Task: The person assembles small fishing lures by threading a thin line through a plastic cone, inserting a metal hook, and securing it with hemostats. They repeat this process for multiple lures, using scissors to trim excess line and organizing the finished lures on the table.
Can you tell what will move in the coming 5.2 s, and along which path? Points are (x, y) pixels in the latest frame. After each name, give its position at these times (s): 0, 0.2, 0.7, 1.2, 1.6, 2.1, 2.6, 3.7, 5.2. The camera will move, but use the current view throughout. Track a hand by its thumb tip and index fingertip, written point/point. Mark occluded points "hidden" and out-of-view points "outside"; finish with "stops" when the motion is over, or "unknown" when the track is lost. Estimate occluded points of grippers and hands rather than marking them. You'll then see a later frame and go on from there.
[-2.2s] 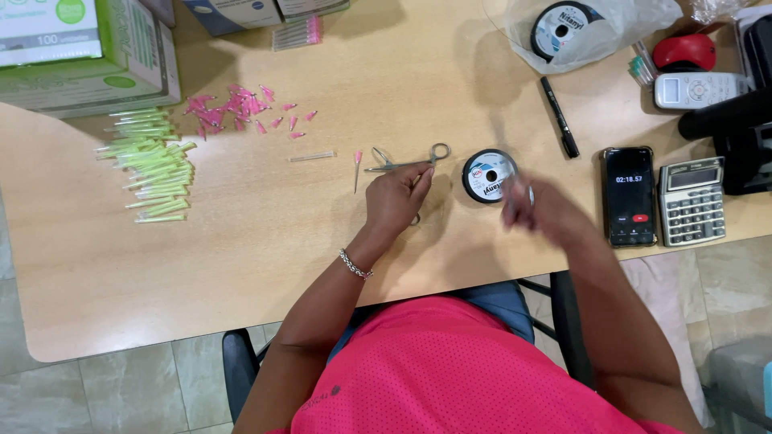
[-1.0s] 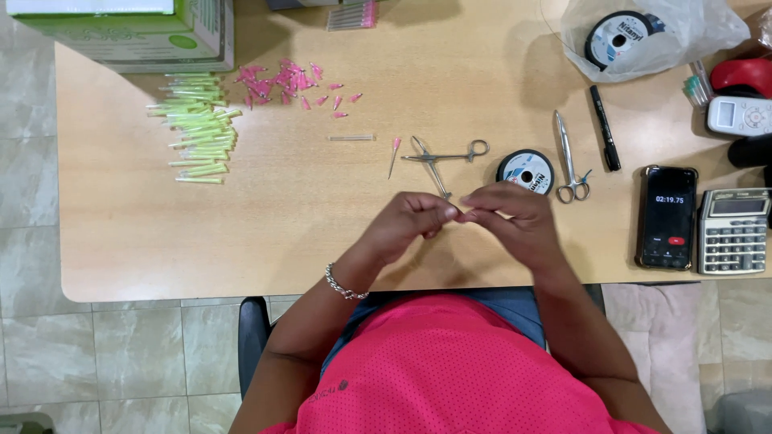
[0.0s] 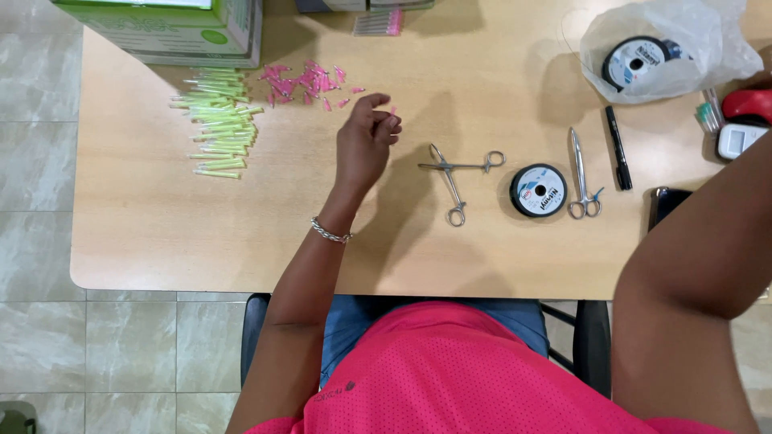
needle with pink hub: (392, 115) (368, 103) (358, 106) (360, 108) (362, 110) (359, 110) (358, 111) (426, 166) (420, 158)
thin yellow nylon line: hidden hidden (406, 160) (399, 161) (400, 158) (402, 168) (406, 172) (429, 207) (401, 205)
left hand: (391, 120)/(386, 102) (372, 110)/(370, 94) (358, 110)/(354, 100) (366, 112)/(363, 103) (369, 114)/(366, 105) (364, 113)/(361, 104) (367, 112)/(359, 98) (430, 167)/(434, 152) (423, 155)/(424, 143)
right hand: outside (542, 48)/(543, 60) (415, 134)/(416, 132) (412, 139)/(409, 140) (410, 139)/(408, 139) (406, 147)/(416, 117) (411, 141)/(421, 142) (464, 122)/(464, 124) (453, 119)/(456, 117)

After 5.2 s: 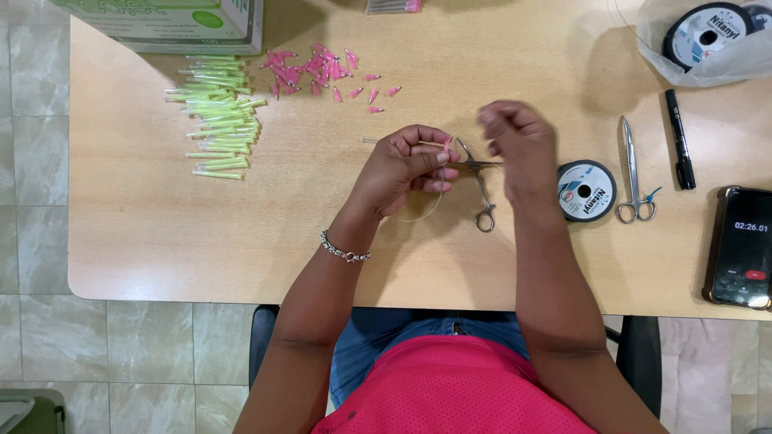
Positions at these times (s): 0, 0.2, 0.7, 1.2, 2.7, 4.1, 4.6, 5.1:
curved steel hemostat: (480, 178) (480, 178) (480, 178) (480, 178) (479, 169) (551, 176) (469, 221) (471, 220)
needle with pink hub: (445, 159) (445, 159) (445, 160) (445, 160) (373, 100) (394, 98) (413, 108) (421, 112)
thin yellow nylon line: (422, 213) (417, 229) (445, 212) (517, 105) (414, 81) (444, 108) (452, 117) (450, 119)
left hand: (448, 156)/(448, 141) (448, 156)/(448, 141) (448, 156)/(448, 140) (449, 156)/(449, 141) (353, 101)/(352, 97) (377, 102)/(371, 102) (389, 108)/(379, 106) (397, 110)/(388, 108)
right hand: (483, 112)/(487, 109) (487, 110)/(491, 102) (467, 122)/(473, 118) (459, 126)/(464, 122) (478, 207)/(497, 162) (580, 170)/(580, 164) (456, 216)/(450, 207) (510, 243)/(500, 209)

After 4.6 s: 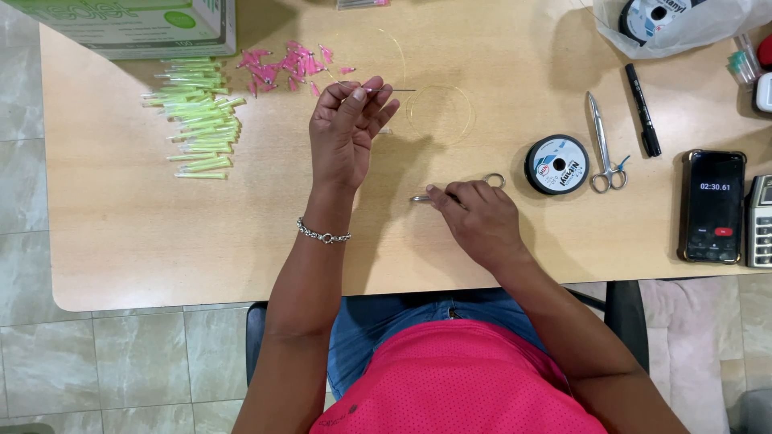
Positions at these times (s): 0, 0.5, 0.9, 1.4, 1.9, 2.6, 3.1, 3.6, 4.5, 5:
curved steel hemostat: (449, 194) (453, 197) (462, 174) (404, 132) (411, 133) (410, 137) (411, 137) (415, 137) (413, 144) (414, 182)
needle with pink hub: (386, 90) (395, 93) (401, 90) (401, 92) (410, 94) (407, 96) (410, 96) (407, 101) (410, 104) (372, 66)
thin yellow nylon line: (425, 96) (423, 98) (426, 101) (413, 82) (423, 72) (422, 75) (422, 74) (425, 77) (404, 70) (406, 95)
left hand: (363, 92)/(354, 91) (371, 94)/(362, 92) (375, 95)/(368, 96) (378, 97)/(371, 98) (390, 101)/(391, 95) (388, 100)/(392, 98) (389, 96)/(395, 99) (389, 102)/(399, 105) (392, 107)/(398, 108) (353, 89)/(365, 83)
right hand: (438, 196)/(431, 187) (492, 218)/(480, 187) (452, 222)/(473, 197) (391, 176)/(397, 174) (397, 178)/(408, 180) (396, 178)/(409, 180) (396, 177)/(410, 181) (424, 175)/(420, 198) (402, 192)/(409, 195) (434, 216)/(433, 161)

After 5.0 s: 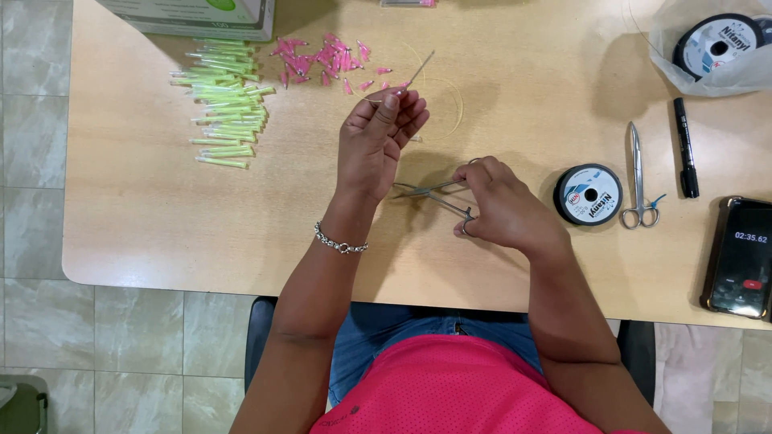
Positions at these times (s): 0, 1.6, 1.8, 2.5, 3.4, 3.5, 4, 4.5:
needle with pink hub: (415, 75) (163, 95) (234, 106) (451, 141) (471, 167) (470, 168) (467, 160) (467, 162)
thin yellow nylon line: (446, 108) hidden hidden (475, 94) (489, 89) stops
left hand: (393, 96)/(404, 91) (172, 98)/(169, 92) (305, 88)/(306, 71) (447, 141)/(441, 146) (463, 168)/(462, 158) stops

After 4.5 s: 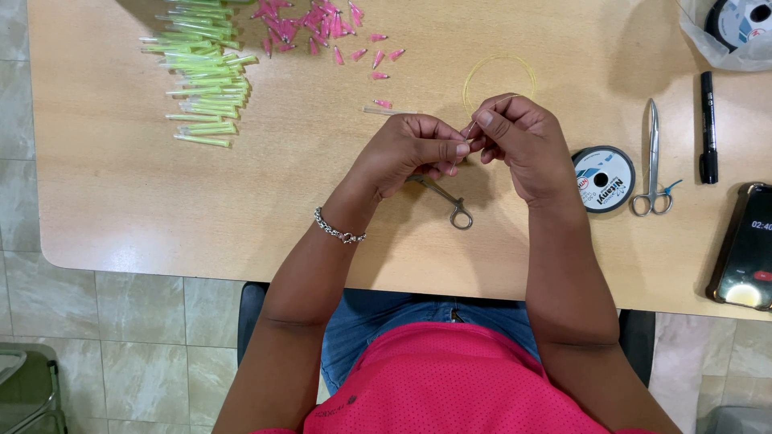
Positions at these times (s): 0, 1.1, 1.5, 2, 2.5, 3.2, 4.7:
curved steel hemostat: (442, 192) (442, 192) (430, 183) (421, 180) (442, 140) (443, 120) (441, 117)
needle with pink hub: (467, 143) (447, 145) (387, 82) (378, 77) (376, 68) (439, 100) (432, 95)
thin yellow nylon line: (498, 64) (497, 70) (480, 69) (468, 63) (445, 48) (434, 31) (427, 36)
left hand: (467, 151)/(464, 144) (454, 134)/(451, 128) (390, 82)/(389, 77) (373, 72)/(372, 64) (370, 66)/(366, 60) (436, 106)/(434, 95) (427, 106)/(430, 90)
right hand: (479, 111)/(479, 117) (486, 109)/(473, 112) (457, 212)/(438, 159) (471, 194)/(457, 173) (448, 186)/(443, 165) (482, 152)/(440, 180) (454, 153)/(454, 191)

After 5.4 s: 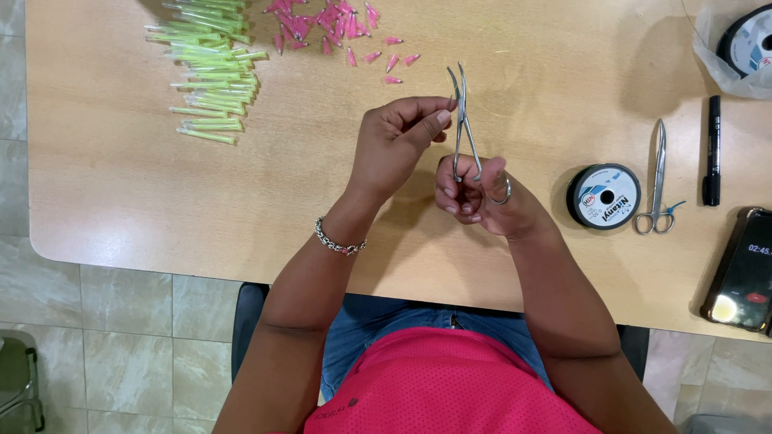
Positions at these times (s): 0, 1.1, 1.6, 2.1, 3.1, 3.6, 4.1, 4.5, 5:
curved steel hemostat: (464, 130) (463, 133) (466, 131) (463, 135) (466, 134) (464, 148) stops
needle with pink hub: (455, 108) (452, 110) (449, 106) (453, 108) (450, 112) (437, 104) stops
thin yellow nylon line: (464, 60) (490, 83) (501, 97) (495, 91) (476, 73) (472, 67) stops
left hand: (446, 113)/(451, 101) (445, 120)/(449, 105) (444, 110)/(446, 98) (450, 119)/(450, 108) (446, 116)/(449, 101) (435, 112)/(436, 100) (435, 115)/(434, 104) stops
right hand: (506, 156)/(447, 195) (498, 157)/(473, 201) (515, 151)/(451, 197) (515, 159)/(450, 202) (498, 160)/(453, 198) (455, 203)/(469, 204) (446, 199)/(463, 202) stops

